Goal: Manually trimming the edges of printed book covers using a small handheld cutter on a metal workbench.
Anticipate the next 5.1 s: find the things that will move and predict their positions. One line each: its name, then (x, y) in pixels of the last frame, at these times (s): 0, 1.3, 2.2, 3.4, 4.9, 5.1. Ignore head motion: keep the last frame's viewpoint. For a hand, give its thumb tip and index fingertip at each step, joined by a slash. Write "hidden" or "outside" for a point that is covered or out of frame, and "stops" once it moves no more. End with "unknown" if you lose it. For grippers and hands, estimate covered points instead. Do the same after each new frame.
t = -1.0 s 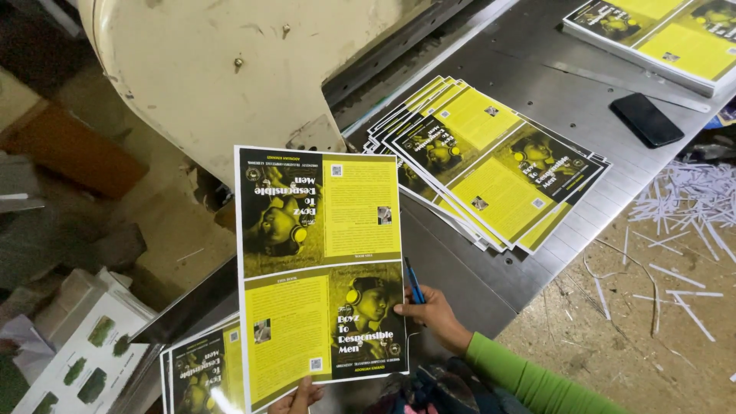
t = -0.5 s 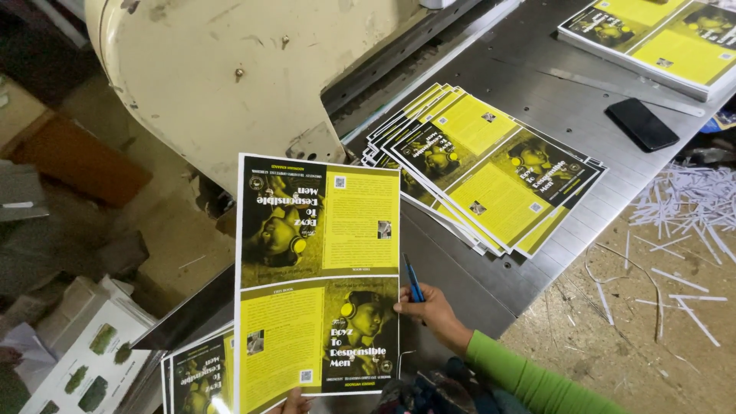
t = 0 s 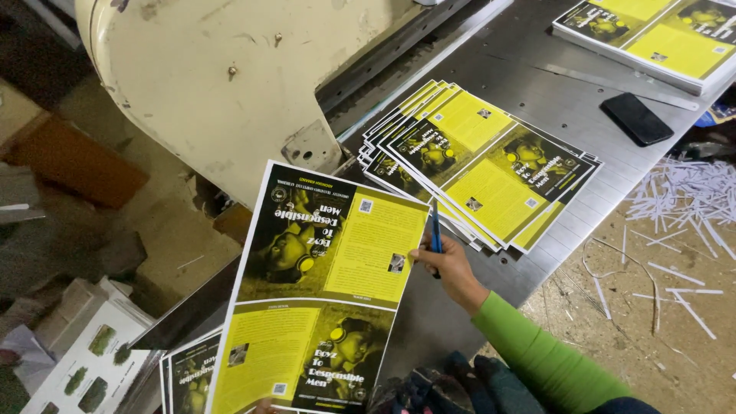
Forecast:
yellow and black book cover sheet: (319, 301) (308, 361) (309, 365) (315, 369) (304, 371) (307, 371)
blue handheld cutter: (436, 236) (395, 287) (350, 270) (368, 288) (447, 350) (458, 348)
right hand: (410, 254)/(417, 246) (393, 307)/(396, 294) (355, 278)/(345, 267) (376, 294)/(365, 285) (461, 362)/(445, 348) (469, 362)/(456, 343)

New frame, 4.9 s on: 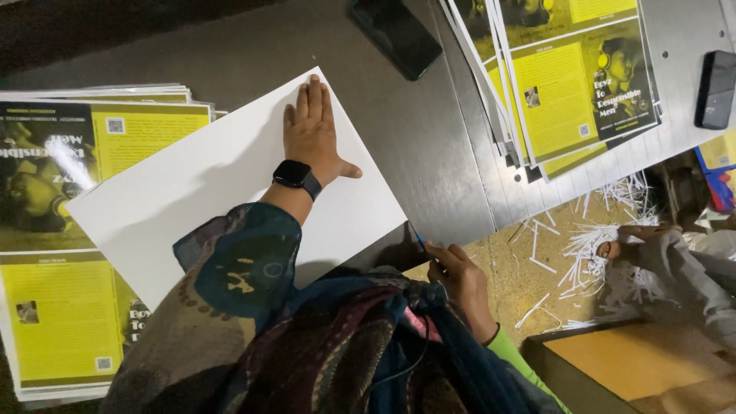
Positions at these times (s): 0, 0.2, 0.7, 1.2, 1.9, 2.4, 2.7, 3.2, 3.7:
yellow and black book cover sheet: (239, 209) (245, 210) (277, 222) (289, 218) (308, 215) (286, 189) (345, 180) (534, 82) (586, 41)
blue handheld cutter: (425, 248) (440, 252) (425, 231) (416, 167) (584, 204) (585, 232) (489, 200) (596, 210) (611, 131)
left hand: (360, 176)/(324, 88) (338, 156)/(308, 84) (317, 120)/(310, 114) (341, 132)/(333, 123) (361, 118)/(349, 110) unknown
right hand: (435, 265)/(426, 246) (444, 268)/(441, 247) (406, 235)/(413, 230) (387, 175)/(395, 172) (552, 207)/(544, 211) (542, 238)/(578, 204) (470, 201)/(466, 188) (561, 196)/(562, 203) (588, 121)/(592, 130)

